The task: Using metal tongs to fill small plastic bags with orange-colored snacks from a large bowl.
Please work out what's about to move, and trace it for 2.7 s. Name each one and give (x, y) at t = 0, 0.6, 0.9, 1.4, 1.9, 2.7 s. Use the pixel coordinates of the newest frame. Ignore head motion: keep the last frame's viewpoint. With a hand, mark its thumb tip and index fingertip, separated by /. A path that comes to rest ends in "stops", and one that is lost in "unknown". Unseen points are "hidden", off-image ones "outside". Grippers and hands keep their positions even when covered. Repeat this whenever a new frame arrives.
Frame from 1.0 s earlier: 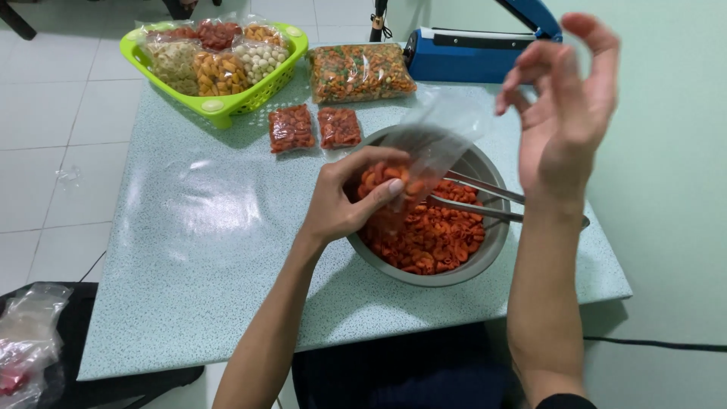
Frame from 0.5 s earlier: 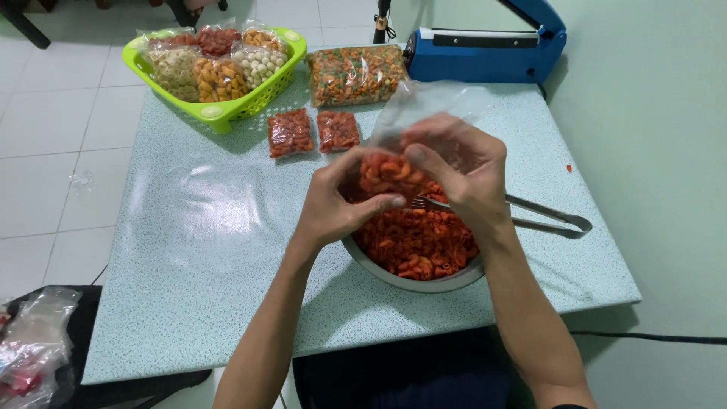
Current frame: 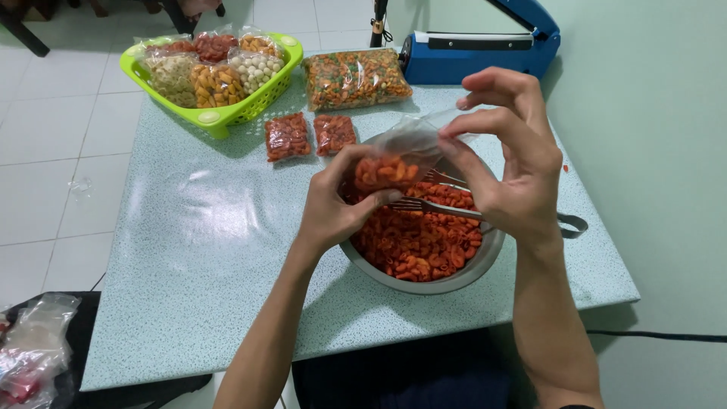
clear open plastic bag partly filled with orange snacks: (411, 153) (413, 145) (387, 124) (391, 125) stops
metal tongs: (482, 210) (482, 210) (490, 202) (477, 244) (493, 225) (505, 203)
left hand: (400, 196)/(383, 158) (399, 195)/(382, 156) (392, 179)/(364, 147) (391, 180)/(363, 148) (392, 180)/(366, 149) (394, 184)/(378, 152)
right hand: (438, 144)/(448, 130) (484, 193)/(491, 133) (473, 216)/(478, 181) (468, 269)/(460, 219) (486, 243)/(479, 202) (513, 218)/(504, 188)

